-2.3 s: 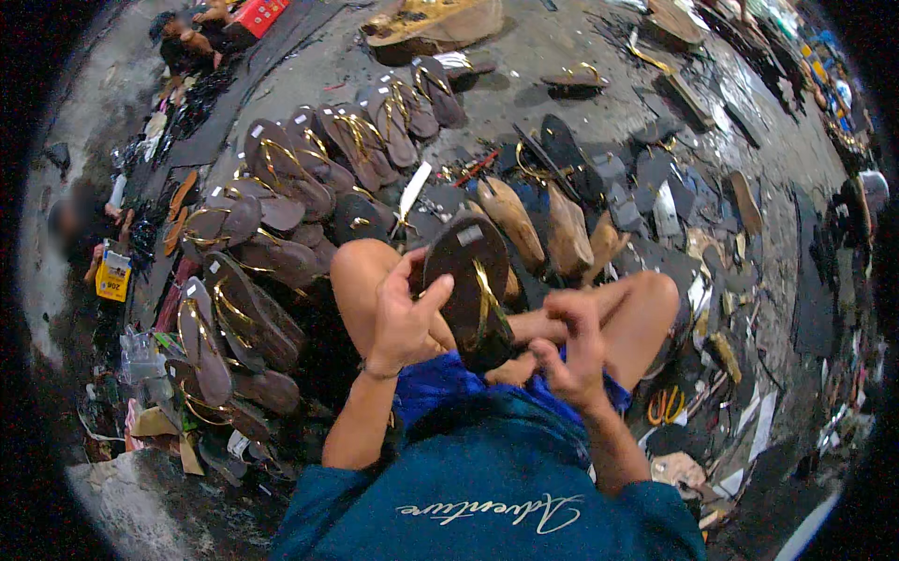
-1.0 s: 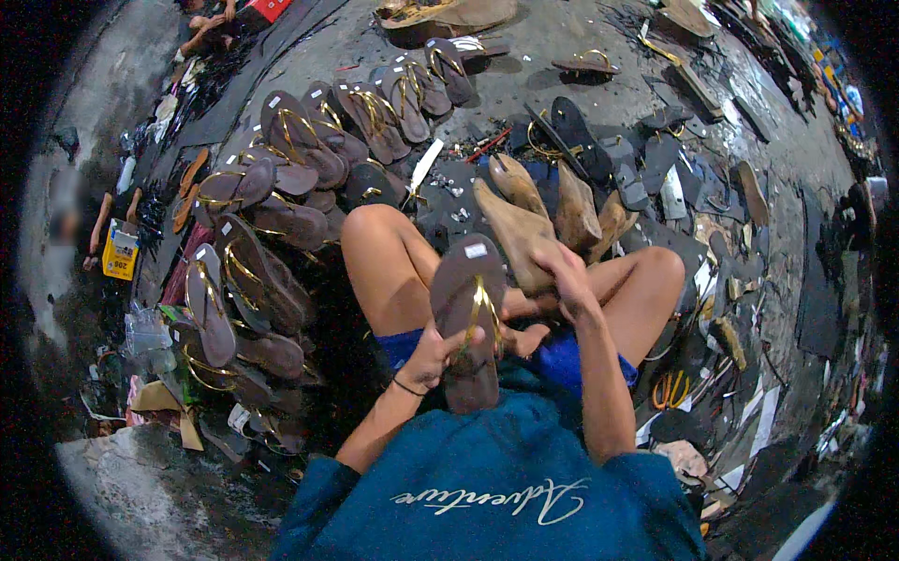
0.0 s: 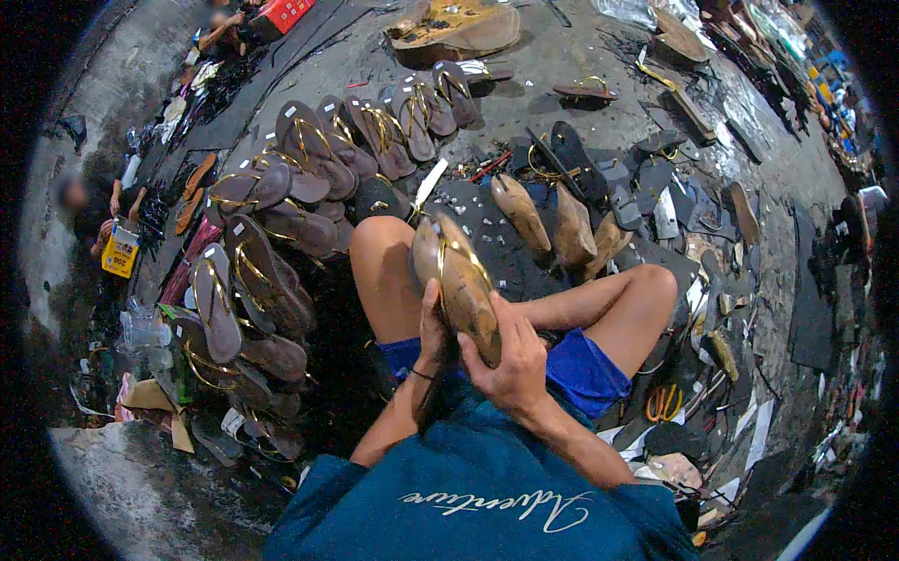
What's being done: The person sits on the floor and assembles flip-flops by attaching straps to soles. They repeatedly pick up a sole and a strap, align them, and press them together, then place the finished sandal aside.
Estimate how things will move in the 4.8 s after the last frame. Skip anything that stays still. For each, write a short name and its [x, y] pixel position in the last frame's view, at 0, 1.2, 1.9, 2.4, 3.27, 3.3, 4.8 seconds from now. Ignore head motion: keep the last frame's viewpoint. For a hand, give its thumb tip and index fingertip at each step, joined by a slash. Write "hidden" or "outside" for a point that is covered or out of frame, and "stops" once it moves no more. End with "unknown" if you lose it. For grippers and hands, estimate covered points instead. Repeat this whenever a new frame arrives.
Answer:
brown flip-flop with gold straps: [438, 288] [525, 346] [470, 274] [554, 375] [542, 307] [537, 312] [498, 230]
wooden shoe last: [464, 288] [489, 365] [509, 285] [585, 389] hidden hidden [514, 260]
left hand: [428, 285]/[457, 268] [421, 440]/[473, 333] [540, 363]/[462, 251] [529, 388]/[520, 403] [499, 382]/[498, 330] [494, 379]/[492, 329] [486, 234]/[488, 225]
right hand: [471, 337]/[500, 295] [528, 400]/[504, 407] [504, 421]/[529, 317] [619, 422]/[572, 360] [533, 375]/[548, 323] [517, 371]/[532, 324] [536, 203]/[548, 189]

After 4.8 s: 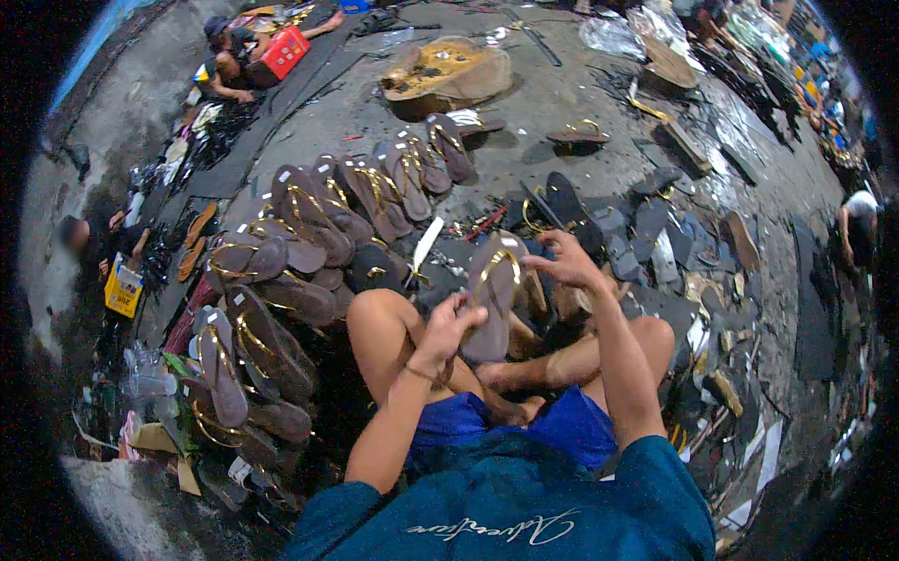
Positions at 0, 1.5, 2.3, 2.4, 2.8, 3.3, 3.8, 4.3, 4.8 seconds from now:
brown flip-flop with gold straps: [493, 295] [503, 259] stops
brown flip-flop with gold straps: [573, 213] [451, 396] [464, 343] [459, 337] [446, 334] [428, 337] [456, 357] [497, 398] [510, 405]
wooden shoe last: [603, 309] [603, 309] [605, 277] [601, 276] [477, 388] [455, 351] [474, 384] [469, 432] [470, 440]
left hand: [480, 302]/[482, 291] [459, 410]/[442, 384] [456, 336]/[474, 314] [447, 327]/[467, 308] [413, 343]/[473, 331] [420, 343]/[458, 327] [419, 380]/[485, 345] [405, 461]/[454, 393] [421, 511]/[445, 422]
right hand: [530, 264]/[542, 247] [535, 360]/[541, 318] [598, 280]/[611, 277] [607, 289]/[612, 282] [501, 431]/[514, 401] [474, 399]/[493, 360] [492, 446]/[517, 371] [521, 447]/[509, 432] [531, 467]/[507, 479]

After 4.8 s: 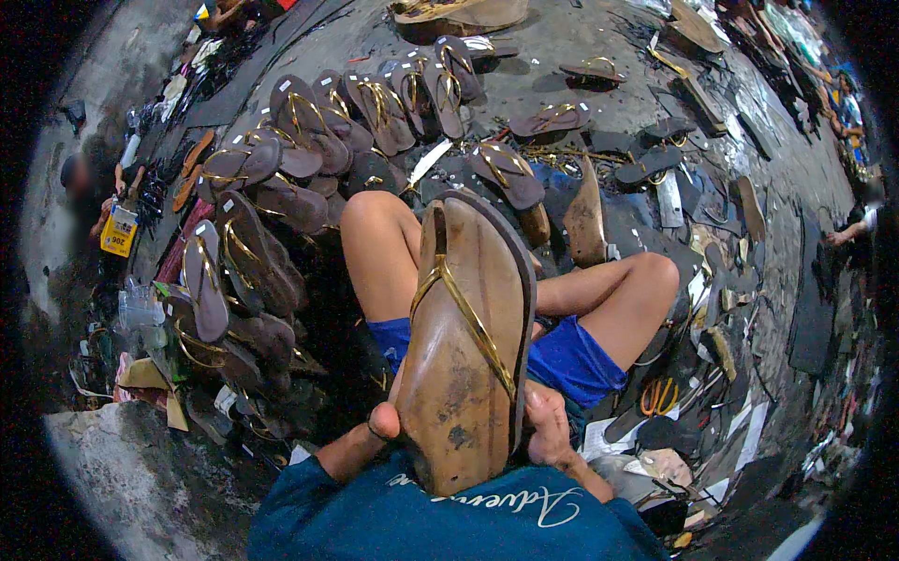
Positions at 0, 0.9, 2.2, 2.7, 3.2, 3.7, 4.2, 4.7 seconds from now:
brown flip-flop with gold straps: [506, 323] [541, 305] [500, 302] [497, 201] [380, 84] [397, 88] stops
brown flip-flop with gold straps: [551, 121] [551, 121] [551, 121] [551, 121] [551, 121] [568, 119] [570, 284] [480, 343]
wooden shoe last: [461, 351] [568, 340] [519, 326] [550, 215] [615, 186] [612, 189] [611, 198] [611, 198]
left hand: [402, 433]/[435, 336] [524, 318]/[510, 280] [460, 345]/[456, 310] [474, 220]/[492, 175] [367, 61]/[348, 69] [543, 132]/[533, 127] [512, 337]/[535, 263] [454, 362]/[464, 355]
right hand: [526, 391]/[499, 403] [590, 390]/[548, 308] [467, 343]/[500, 301] [538, 267]/[566, 219] [618, 214]/[642, 187] [609, 213]/[629, 198] [565, 326]/[564, 293] [521, 387]/[495, 351]

